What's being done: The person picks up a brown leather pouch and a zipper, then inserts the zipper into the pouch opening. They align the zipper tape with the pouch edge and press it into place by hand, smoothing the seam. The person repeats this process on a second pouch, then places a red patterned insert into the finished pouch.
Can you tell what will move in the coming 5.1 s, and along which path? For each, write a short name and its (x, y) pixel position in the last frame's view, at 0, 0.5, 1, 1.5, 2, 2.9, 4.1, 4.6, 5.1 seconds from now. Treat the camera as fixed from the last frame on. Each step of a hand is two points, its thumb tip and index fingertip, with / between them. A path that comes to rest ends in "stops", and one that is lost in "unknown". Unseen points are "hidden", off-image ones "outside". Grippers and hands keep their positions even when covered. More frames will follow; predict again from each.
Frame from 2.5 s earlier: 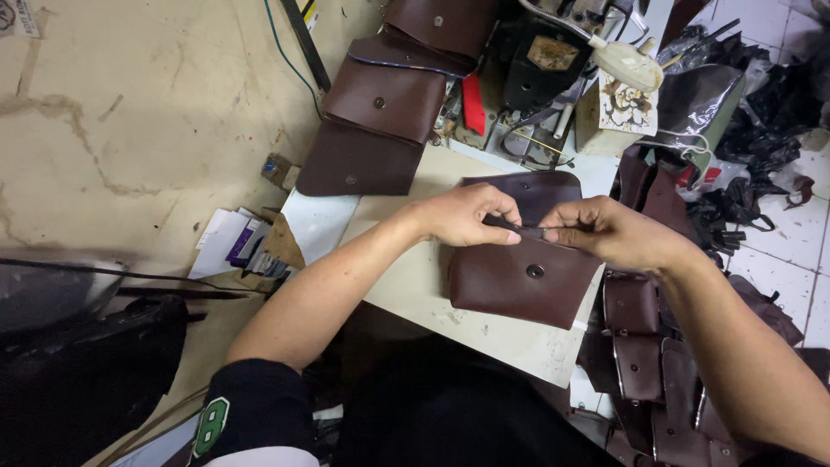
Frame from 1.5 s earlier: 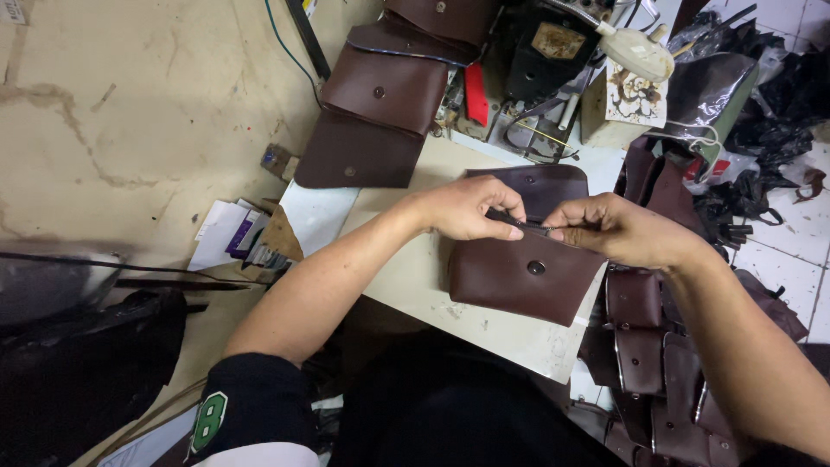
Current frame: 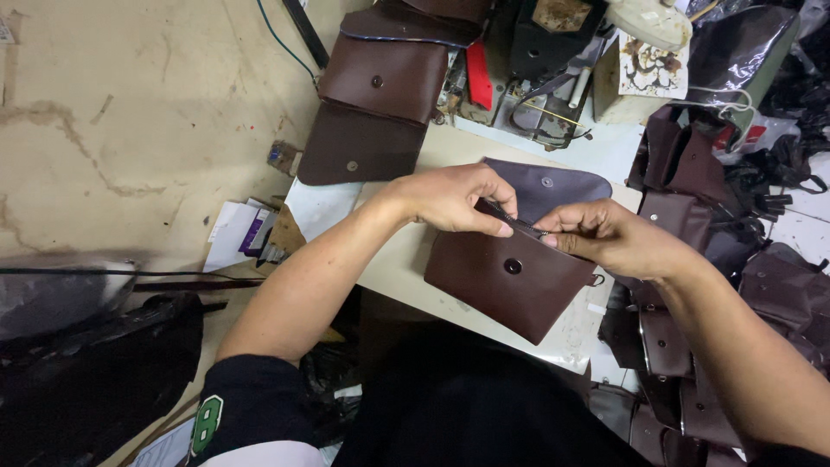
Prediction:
brown leather pouch with flap: (514, 259) (512, 261) (507, 272) (503, 275) (496, 275) (494, 274) (494, 275) (490, 274) (481, 274)
dark zipper strip: (521, 227) (522, 231) (521, 235) (516, 241) (514, 239) (515, 240) (517, 238) (514, 244) (504, 238)
left hand: (509, 234)/(508, 230) (515, 240)/(513, 234) (509, 243)/(510, 240) (511, 257)/(512, 248) (511, 253)/(510, 252) (511, 256)/(514, 252) (509, 247)/(514, 243) (508, 262)/(516, 243) (499, 262)/(501, 255)
right hand: (548, 243)/(530, 241) (541, 246)/(529, 246) (547, 255)/(532, 254) (544, 257)/(529, 255) (545, 260)/(528, 257) (541, 260)/(523, 255) (548, 264)/(531, 262) (537, 264)/(522, 264) (539, 266)/(524, 264)

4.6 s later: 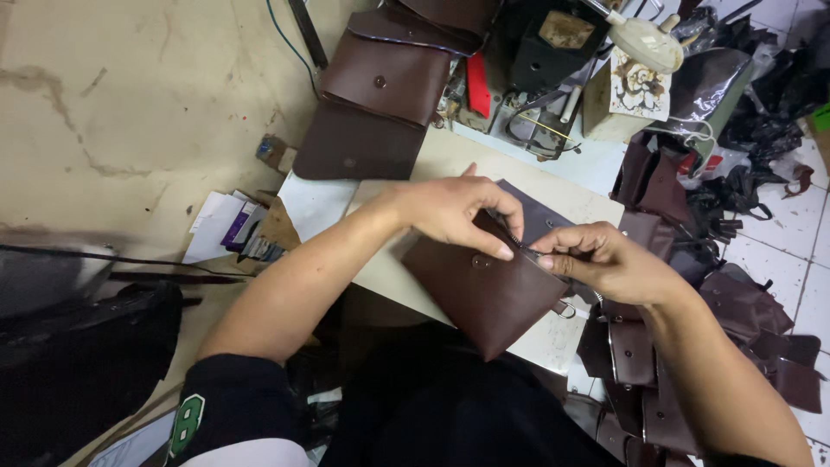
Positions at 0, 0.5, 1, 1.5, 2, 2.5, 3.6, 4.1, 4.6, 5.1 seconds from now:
brown leather pouch with flap: (490, 271) (482, 270) (486, 269) (504, 271) (507, 274) (504, 276) (509, 278) (503, 280) (506, 280) (510, 281)
right hand: (537, 262)/(522, 262) (537, 265)/(523, 263) (540, 269)/(529, 269) (542, 271)/(526, 274) (553, 270)/(540, 278) (553, 274)/(540, 278) (564, 277)/(543, 277) (571, 283)/(553, 284) (576, 277)/(560, 284) (579, 280)/(555, 278)

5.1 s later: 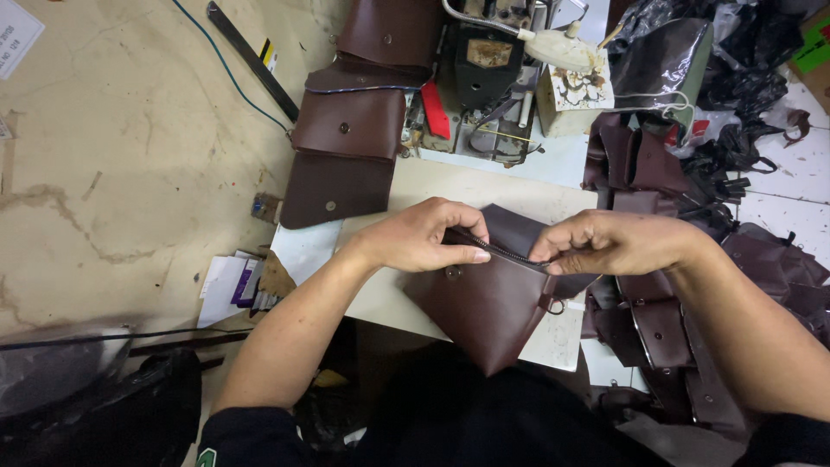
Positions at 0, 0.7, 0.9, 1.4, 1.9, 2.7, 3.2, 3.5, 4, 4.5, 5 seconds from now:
brown leather pouch with flap: (489, 288) (496, 289) (497, 290) (495, 280) (492, 274) (504, 268) (517, 273) (516, 274) (506, 281) (506, 283) (509, 287)
dark zipper strip: (493, 249) (496, 250) (496, 251) (501, 251) (504, 247) (531, 252) (521, 250) (508, 249) (504, 262) (516, 261) (524, 262)
left hand: (487, 259)/(481, 253) (487, 259)/(479, 254) (488, 259)/(480, 255) (490, 256)/(484, 249) (492, 251)/(488, 253) (532, 262)/(527, 259) (491, 260)/(489, 254) (460, 262)/(455, 251) (491, 282)/(492, 261) (495, 267)/(499, 273) (502, 259)/(496, 271)
right hand: (554, 274)/(533, 277) (554, 271)/(538, 270) (555, 274)/(543, 277) (561, 279)/(545, 273) (548, 267)/(543, 265) (542, 265)/(545, 257) (560, 263)/(563, 255) (563, 257)/(563, 251) (512, 267)/(509, 269) (531, 271)/(518, 265) (535, 272)/(526, 270)

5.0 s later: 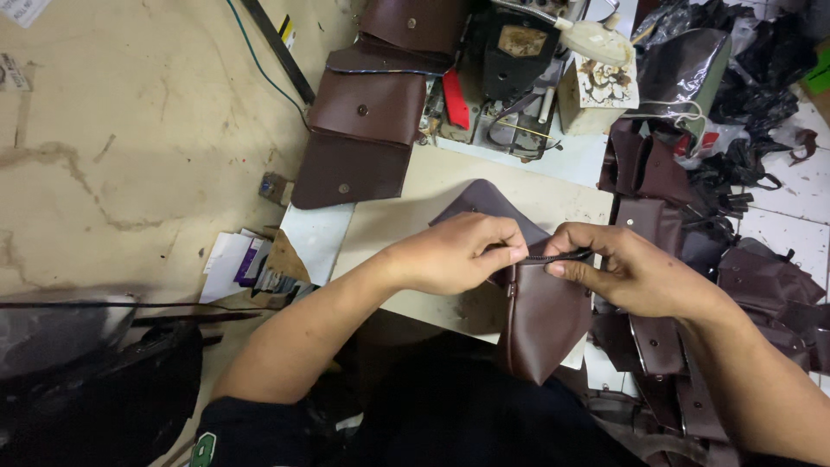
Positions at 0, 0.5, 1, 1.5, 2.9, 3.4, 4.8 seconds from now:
brown leather pouch with flap: (525, 282) (539, 292) (534, 302) (535, 298) (493, 255) (506, 262) (472, 277)
dark zipper strip: (542, 258) (546, 265) (534, 274) (554, 274) (500, 237) (517, 247) (446, 202)
left hand: (521, 253)/(513, 265) (519, 285)/(512, 275) (490, 290)/(493, 281) (516, 291)/(516, 260) (435, 240)/(434, 235) (489, 251)/(479, 242) (406, 272)/(389, 227)
right hand: (551, 269)/(542, 266) (546, 280)/(541, 270) (525, 285)/(530, 282) (548, 290)/(535, 289) (559, 265)/(563, 255) (557, 279)/(561, 268) (532, 230)/(526, 172)

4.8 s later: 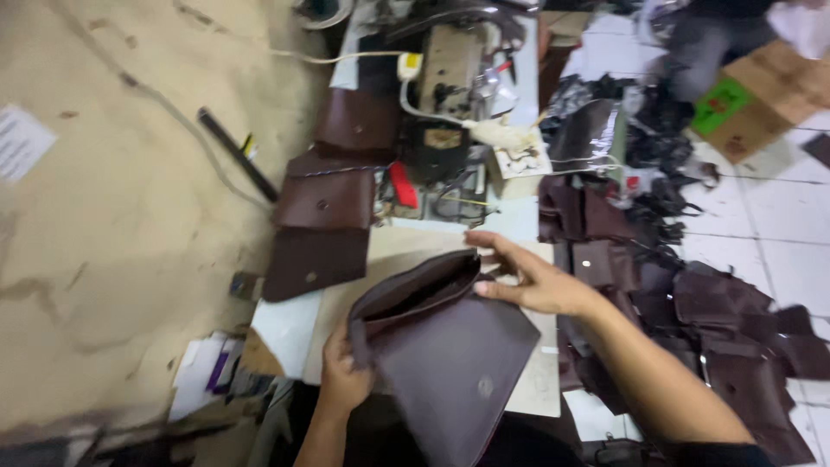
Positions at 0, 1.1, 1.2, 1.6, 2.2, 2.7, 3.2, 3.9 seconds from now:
brown leather pouch with flap: (438, 340) (464, 349) (463, 349) (456, 355) (451, 364) (451, 357) (449, 337) (452, 344)
dark zipper strip: (405, 275) (445, 273) (444, 273) (447, 282) (441, 292) (442, 278) (430, 257) (436, 262)
left hand: (379, 346)/(357, 305) (405, 321)/(405, 309) (402, 321)/(401, 313) (398, 321)/(402, 311) (389, 322)/(398, 295) (402, 304)/(409, 276) (455, 304)/(452, 295) (413, 307)/(404, 305)
right hand: (480, 288)/(467, 239) (510, 313)/(512, 300) (509, 313)/(514, 302) (511, 313)/(517, 321) (506, 316)/(507, 318) (506, 301)/(501, 309) (506, 275)/(493, 286) (506, 305)/(510, 304)

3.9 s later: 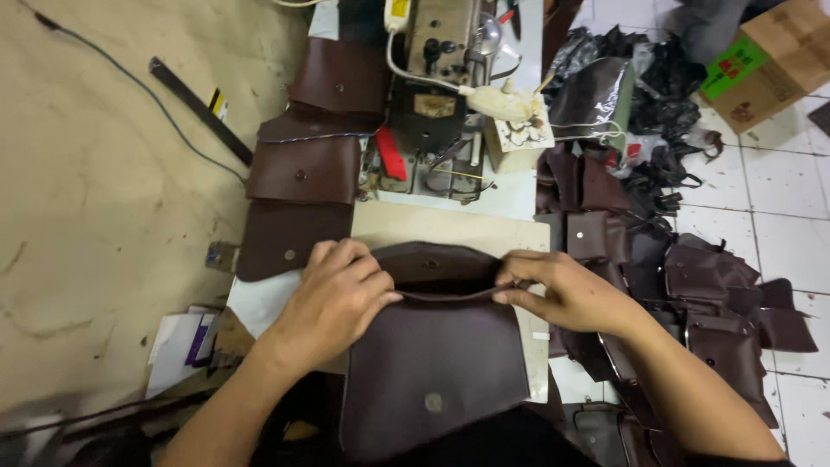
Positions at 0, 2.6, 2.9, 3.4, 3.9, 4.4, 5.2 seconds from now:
brown leather pouch with flap: (437, 337) (435, 347) (434, 349) (420, 342) (418, 337) (418, 344) (421, 347)
dark zipper strip: (421, 246) (419, 264) (420, 261) (401, 255) (392, 258) (401, 258) (410, 263)
dark zipper strip: (449, 153) (449, 153) (449, 153) (449, 153) (449, 153) (449, 153) (459, 194)
left hand: (396, 296)/(386, 293) outside (390, 327)/(369, 282) (374, 325)/(341, 272) (367, 325)/(352, 289) (385, 320)/(363, 276) (436, 324)/(449, 311)
right hand: (497, 297)/(502, 295) (494, 320)/(488, 310) (493, 318)/(489, 306) (478, 308)/(472, 296) (488, 305)/(475, 276) (483, 313)/(481, 299) (452, 204)/(460, 189)

